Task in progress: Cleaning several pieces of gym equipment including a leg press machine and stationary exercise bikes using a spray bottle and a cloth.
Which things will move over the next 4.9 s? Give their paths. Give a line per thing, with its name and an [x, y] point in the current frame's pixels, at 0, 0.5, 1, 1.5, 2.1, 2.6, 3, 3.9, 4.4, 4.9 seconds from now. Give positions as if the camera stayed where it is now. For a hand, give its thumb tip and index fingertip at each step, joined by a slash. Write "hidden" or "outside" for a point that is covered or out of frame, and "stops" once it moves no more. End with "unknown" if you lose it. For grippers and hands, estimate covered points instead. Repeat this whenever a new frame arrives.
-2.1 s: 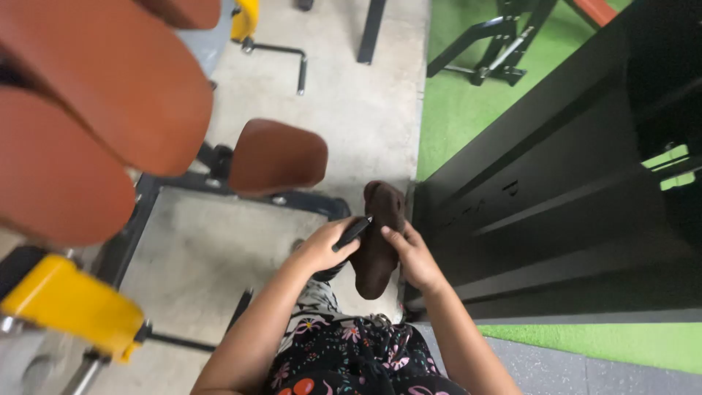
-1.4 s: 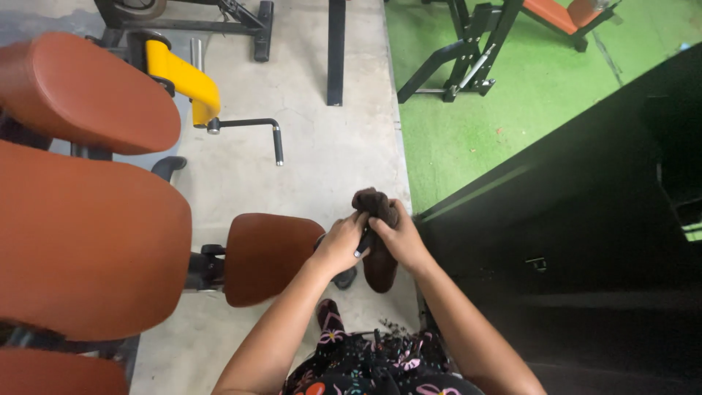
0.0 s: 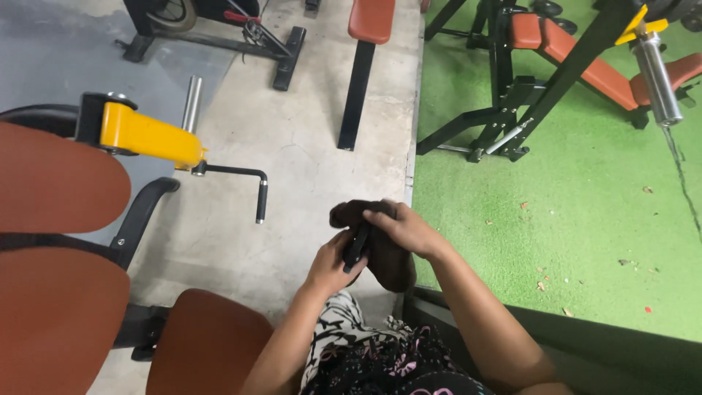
black spray bottle: [355, 248] [366, 197] [337, 132] [315, 95] [356, 55] [423, 19] outside outside outside outside
brown cloth: [382, 244] [393, 200] [359, 138] [339, 99] [376, 56] [445, 20] [458, 0] outside outside outside
left hand: [366, 256]/[357, 229] [371, 207]/[374, 179] [336, 141]/[346, 115] [316, 102]/[323, 81] [358, 60]/[361, 43] [424, 26]/[429, 8] [431, 5]/outside outside outside outside
right hand: [367, 215]/[369, 215] [409, 181]/[398, 176] [371, 126]/[363, 124] [351, 85]/[344, 84] [387, 42]/[375, 47] [462, 10]/[446, 15] outside outside outside outside

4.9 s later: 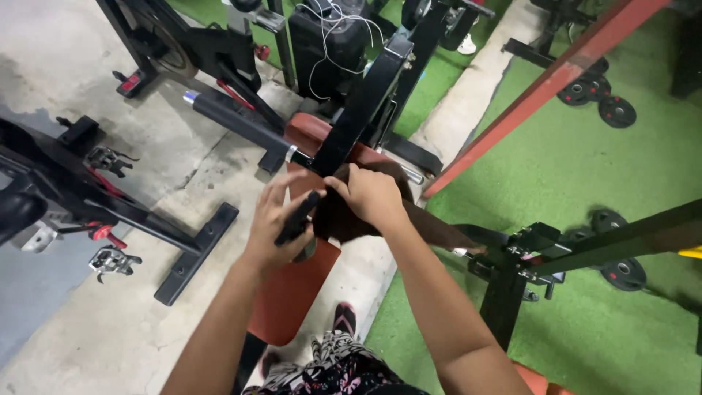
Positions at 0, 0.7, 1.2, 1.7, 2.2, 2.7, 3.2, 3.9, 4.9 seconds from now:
black spray bottle: [298, 222] [301, 190] [295, 186] [287, 191] [292, 186] [291, 183] [286, 181] [264, 223] [208, 259]
brown cloth: [367, 208] [405, 225] [348, 162] [366, 104] [386, 80] [382, 83] [464, 84] [376, 184] [312, 139]
left hand: [309, 228]/[320, 193] [310, 202]/[309, 150] [302, 199]/[306, 152] [295, 195]/[303, 151] [304, 186]/[310, 150] [304, 186]/[307, 153] [299, 188]/[307, 151] [273, 226]/[280, 191] [218, 267]/[216, 227]
right hand: [328, 180]/[355, 181] [413, 222]/[425, 209] [350, 151]/[357, 141] [345, 85]/[363, 60] [361, 44]/[369, 47] [358, 79]/[355, 64] [524, 74]/[500, 53] [338, 194]/[333, 163] [238, 117]/[239, 102]

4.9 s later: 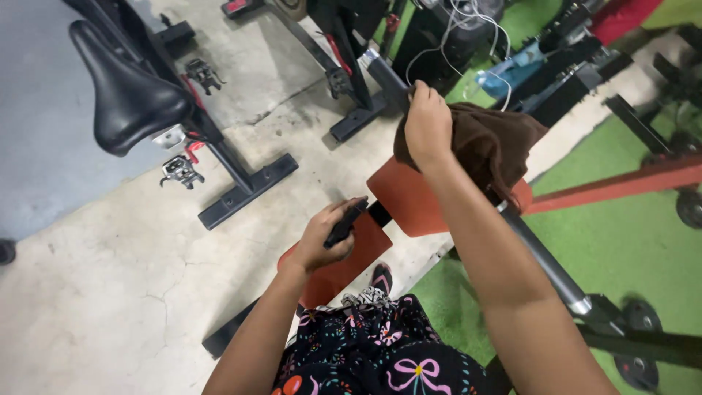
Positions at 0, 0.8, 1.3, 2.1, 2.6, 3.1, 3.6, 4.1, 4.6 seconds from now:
black spray bottle: [343, 225] [347, 230] [326, 240] [368, 259] [352, 276] [338, 297] [318, 301] [316, 306] [332, 297]
brown cloth: [477, 146] [475, 141] [482, 200] [441, 209] [407, 222] [393, 241] [344, 227] [302, 263] [369, 219]
left hand: [349, 235]/[362, 198] [352, 237]/[358, 210] [330, 248]/[344, 218] [375, 266]/[385, 233] [360, 281]/[359, 245] [344, 296]/[335, 269] [324, 303]/[312, 275] [323, 307]/[309, 281] [340, 301]/[328, 272]
right hand: [413, 96]/[418, 82] [412, 140]/[437, 99] [530, 206]/[509, 186] [505, 218]/[493, 200] [444, 218]/[432, 205] [409, 225]/[396, 221] [343, 255]/[334, 232] [304, 290]/[290, 274] [357, 232]/[359, 213]

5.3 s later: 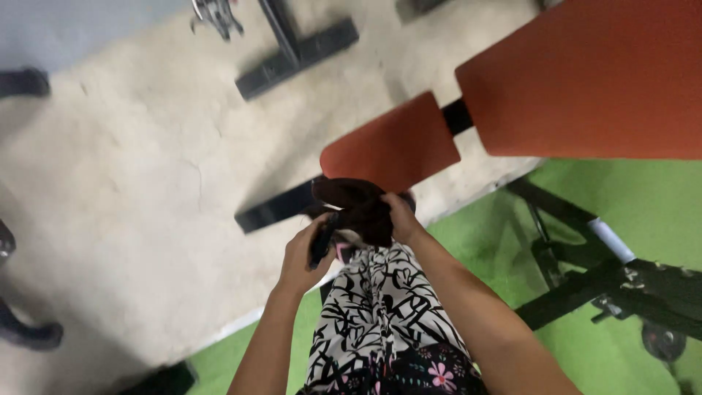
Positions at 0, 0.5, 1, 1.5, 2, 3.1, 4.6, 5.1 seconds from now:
black spray bottle: [321, 240] [372, 209] [388, 152] [435, 79] [531, 22] outside outside outside
brown cloth: [358, 208] [416, 188] outside outside outside outside outside outside
left hand: [333, 246]/[327, 213] [375, 231]/[383, 177] [400, 166]/[420, 104] [443, 95]/[474, 19] [535, 45]/outside outside outside outside
right hand: [384, 195]/[371, 200] [454, 195]/[426, 183] outside outside outside outside outside outside

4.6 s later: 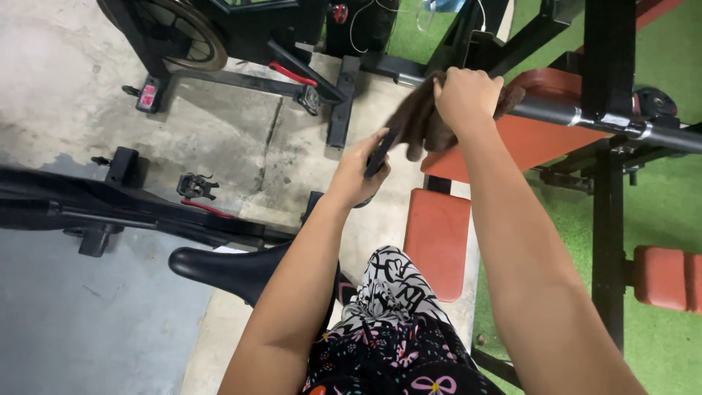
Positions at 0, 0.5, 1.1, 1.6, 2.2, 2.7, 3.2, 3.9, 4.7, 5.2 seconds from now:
black spray bottle: [377, 157] [374, 154] [357, 155] [309, 105] [332, 58] [326, 0] outside outside outside outside
brown cloth: [441, 113] [432, 127] [406, 152] [320, 53] [355, 24] outside outside outside outside outside
left hand: [386, 165]/[387, 130] [381, 157]/[380, 127] [368, 166]/[355, 129] [326, 115]/[305, 82] [342, 73]/[327, 41] [336, 13]/outside outside outside outside outside
right hand: [437, 80]/[453, 87] [434, 84]/[450, 88] [370, 124]/[376, 121] [336, 13]/[321, 37] outside/[344, 6] outside outside outside outside outside

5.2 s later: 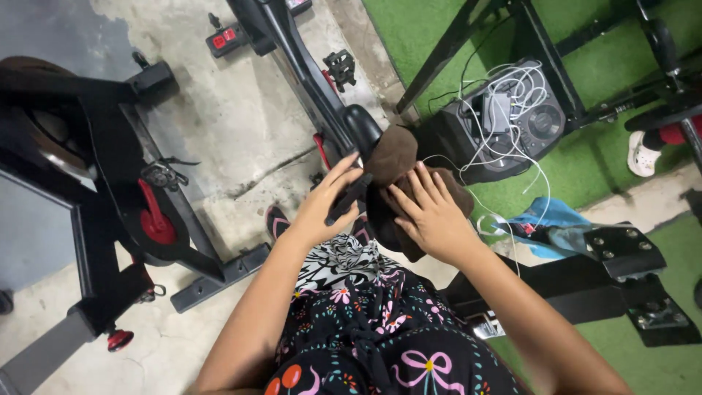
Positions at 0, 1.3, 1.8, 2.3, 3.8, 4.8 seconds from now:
black spray bottle: [347, 200] [345, 219] [354, 212] [315, 207] [241, 172] [243, 166]
brown cloth: [411, 189] [400, 169] [417, 180] [374, 134] [338, 86] [342, 99]
left hand: [354, 206]/[360, 173] [353, 228]/[358, 190] [363, 227]/[371, 192] [327, 212]/[325, 175] [244, 182]/[248, 153] [243, 176]/[256, 145]
right hand: [396, 221]/[391, 184] [388, 156]/[395, 117] [429, 225]/[412, 204] [358, 181]/[342, 153] [317, 128]/[319, 107] [314, 100]/[330, 73]

